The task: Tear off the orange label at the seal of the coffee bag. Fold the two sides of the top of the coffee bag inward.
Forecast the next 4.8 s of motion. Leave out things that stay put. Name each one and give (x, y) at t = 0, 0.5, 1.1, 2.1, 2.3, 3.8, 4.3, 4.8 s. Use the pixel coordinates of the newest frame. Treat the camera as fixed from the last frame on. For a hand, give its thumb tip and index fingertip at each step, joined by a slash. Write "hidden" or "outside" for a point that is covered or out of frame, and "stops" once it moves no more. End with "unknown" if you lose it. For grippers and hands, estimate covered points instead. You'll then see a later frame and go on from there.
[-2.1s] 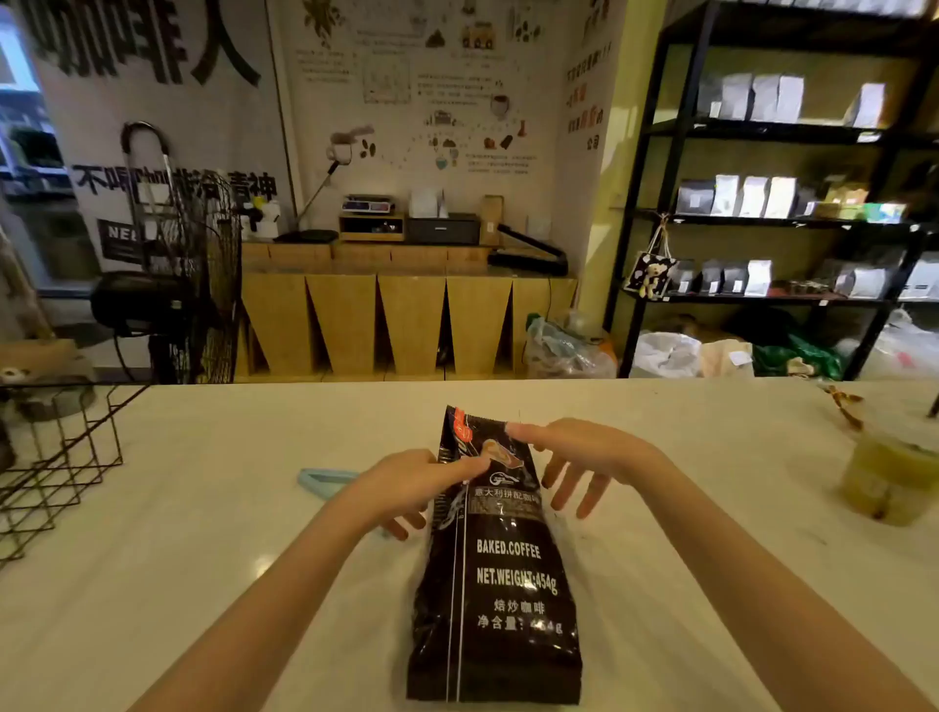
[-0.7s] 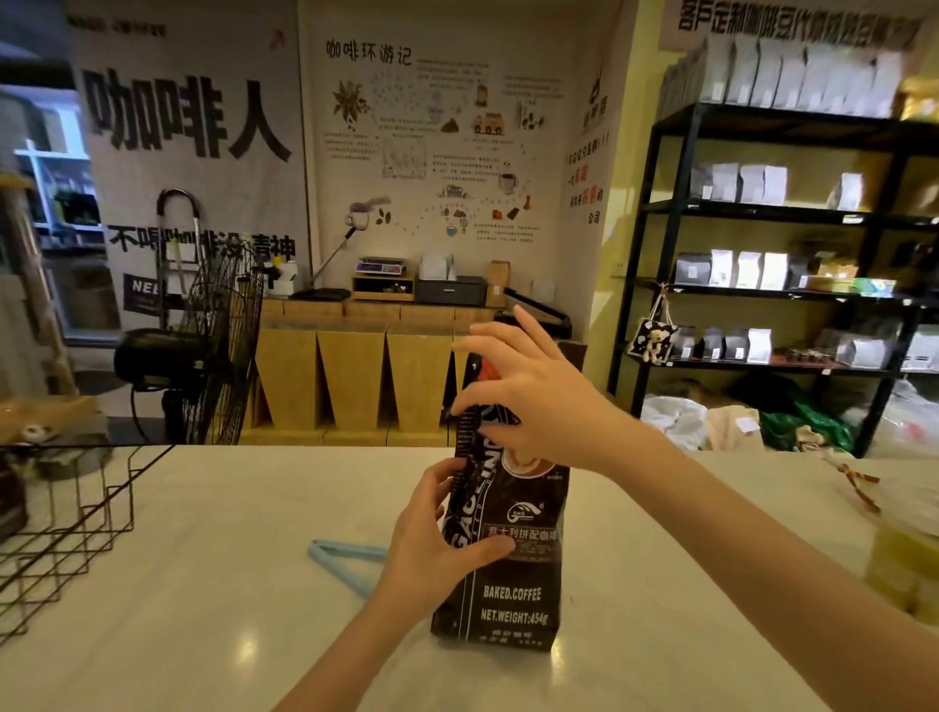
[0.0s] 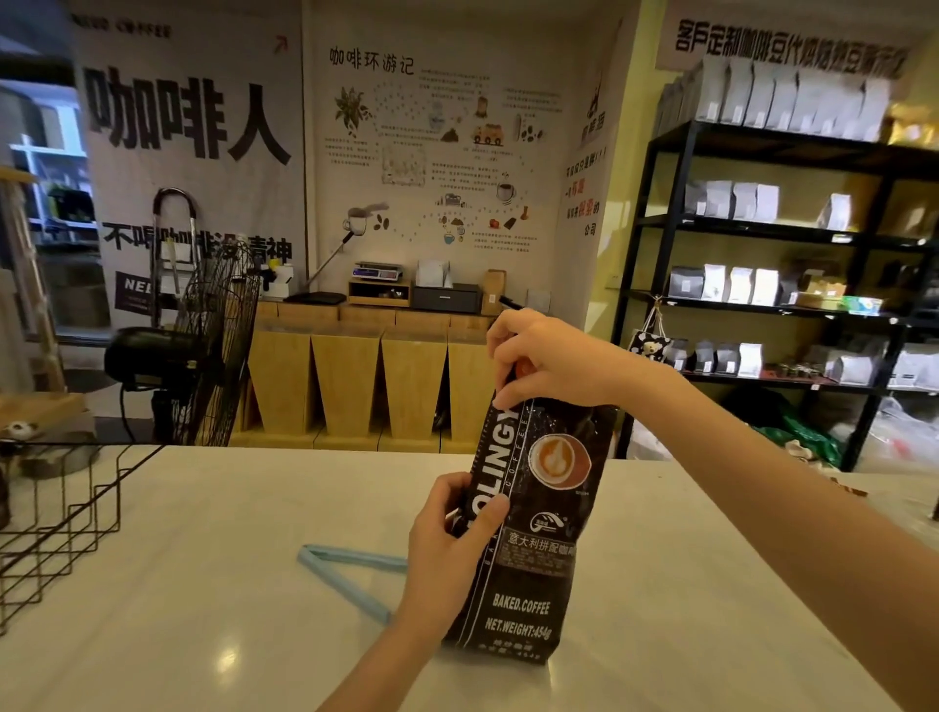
dark brown coffee bag: (534, 511) (543, 515) (545, 530) (481, 544) (482, 529) (484, 527) (481, 516) (482, 519)
left hand: (505, 498)/(491, 485) (503, 479)/(507, 480) (493, 494)/(498, 509) (600, 426)/(588, 410) (605, 440)/(547, 441) (586, 415)/(549, 430) (456, 448)/(452, 440) (441, 451)/(452, 455)
right hand: (487, 403)/(495, 395) (449, 400)/(466, 387) (425, 393)/(485, 395) (499, 539)/(498, 495) (495, 540)/(499, 490) (531, 485)/(550, 433) (520, 457)/(511, 436) (526, 446)/(521, 461)

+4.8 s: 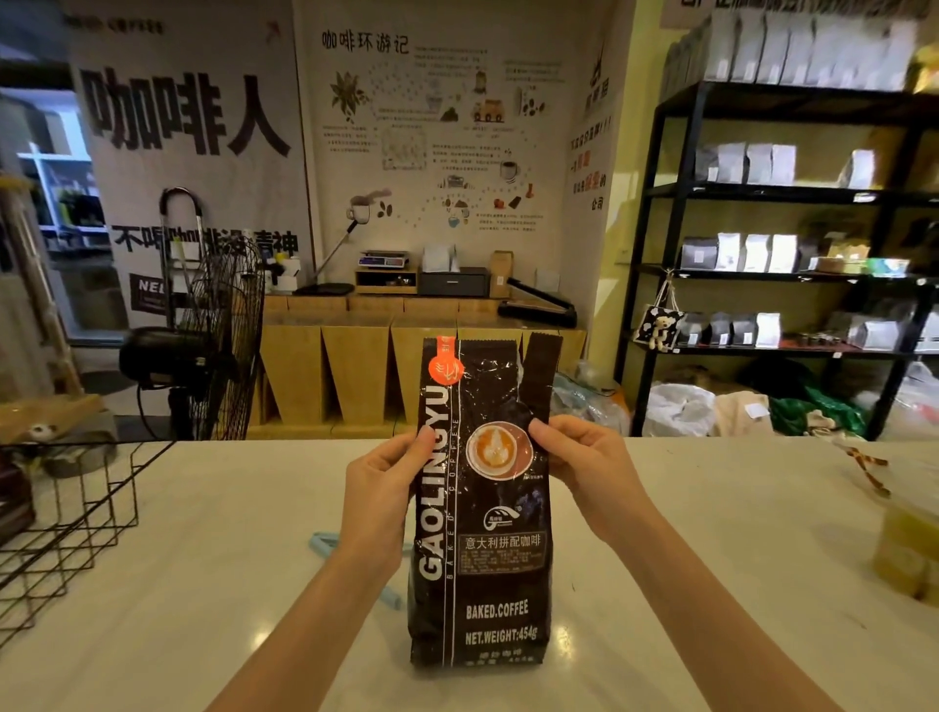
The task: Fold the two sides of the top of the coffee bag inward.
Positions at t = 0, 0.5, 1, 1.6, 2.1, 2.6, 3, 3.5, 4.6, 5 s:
dark brown coffee bag: (483, 504) (492, 503) (492, 511) (502, 520) (523, 523) (497, 504) (491, 505) (468, 507) (482, 542) (483, 547)
left hand: (440, 437)/(451, 440) (431, 395)/(448, 424) (443, 417)/(430, 410) (459, 484)/(467, 475) (487, 464)/(490, 466) (449, 452)/(466, 457) (442, 444)/(442, 418) (409, 411)/(416, 371) (446, 427)/(450, 403) (441, 429)/(451, 428)
right hand: (527, 428)/(522, 443) (500, 423)/(502, 417) (521, 417)/(539, 368) (506, 378)/(501, 344) (389, 376)/(460, 398) (430, 325)/(450, 303) (510, 447)/(512, 419) (583, 392)/(568, 373) (525, 440)/(515, 403) (519, 434)/(511, 422)

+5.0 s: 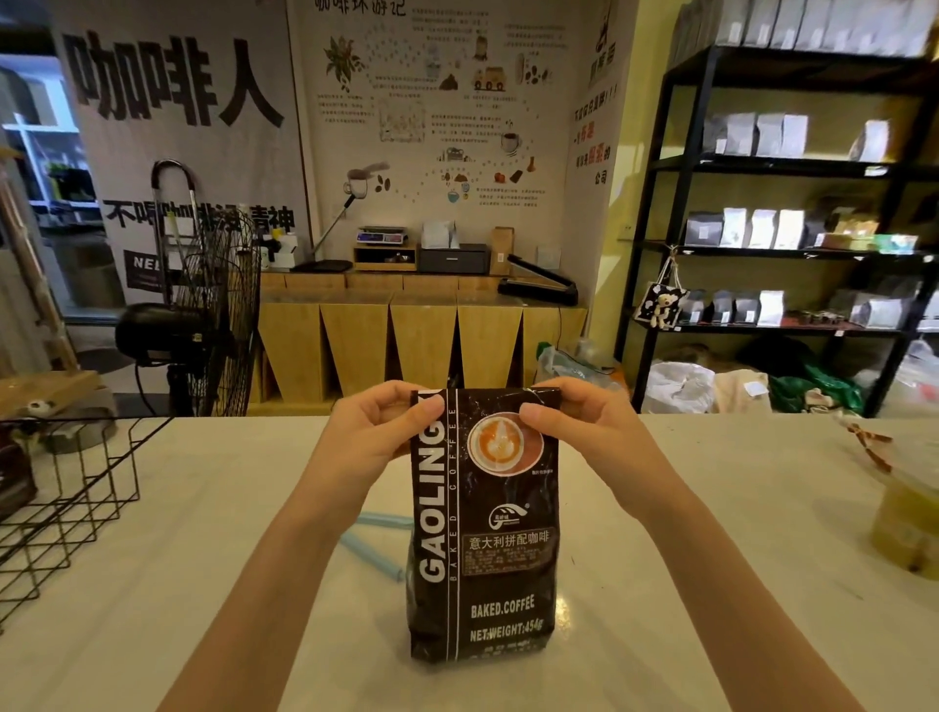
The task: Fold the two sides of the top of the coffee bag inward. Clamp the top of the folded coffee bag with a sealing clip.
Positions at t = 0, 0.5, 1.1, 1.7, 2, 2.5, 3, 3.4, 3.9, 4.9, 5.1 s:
light blue sealing clip: (374, 543) (374, 543) (368, 516) (432, 427) (473, 428) (503, 427) (503, 429) (504, 424) (525, 422) (533, 414) (519, 414)
left hand: (442, 403)/(452, 402) (416, 412)/(441, 414) (350, 520)/(352, 514) (401, 421)/(414, 406) (448, 419)/(433, 358) (467, 428)/(456, 360) (469, 421)/(454, 370) (467, 417)/(450, 380) (556, 412)/(553, 366) (554, 411)/(553, 377) (529, 431)/(468, 327)
right hand: (521, 409)/(513, 396) (526, 410)/(518, 398) (529, 407)/(521, 400) (530, 409)/(520, 400) (525, 416)/(515, 396) (544, 389)/(517, 363) (536, 439)/(526, 389) (551, 420)/(545, 421) (548, 424)/(535, 410) (559, 423)/(550, 398) (563, 421)/(546, 401)

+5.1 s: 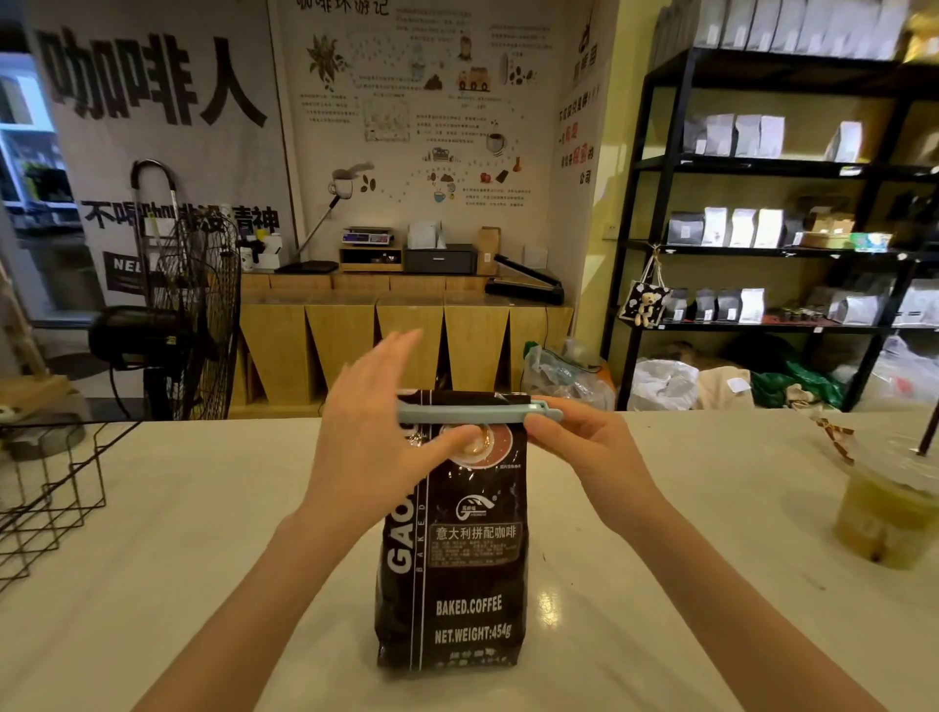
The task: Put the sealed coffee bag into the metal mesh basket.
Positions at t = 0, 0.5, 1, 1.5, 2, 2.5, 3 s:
dark brown coffee bag: (455, 529) (450, 528) (259, 440) outside outside outside outside
light blue sealing clip: (464, 414) (461, 409) (251, 311) outside outside outside outside
left hand: (488, 430)/(429, 327) (441, 514)/(417, 449) (239, 434)/(190, 365) outside outside outside outside
right hand: (525, 420)/(510, 400) (466, 525)/(471, 472) (286, 430)/(297, 385) outside outside outside outside

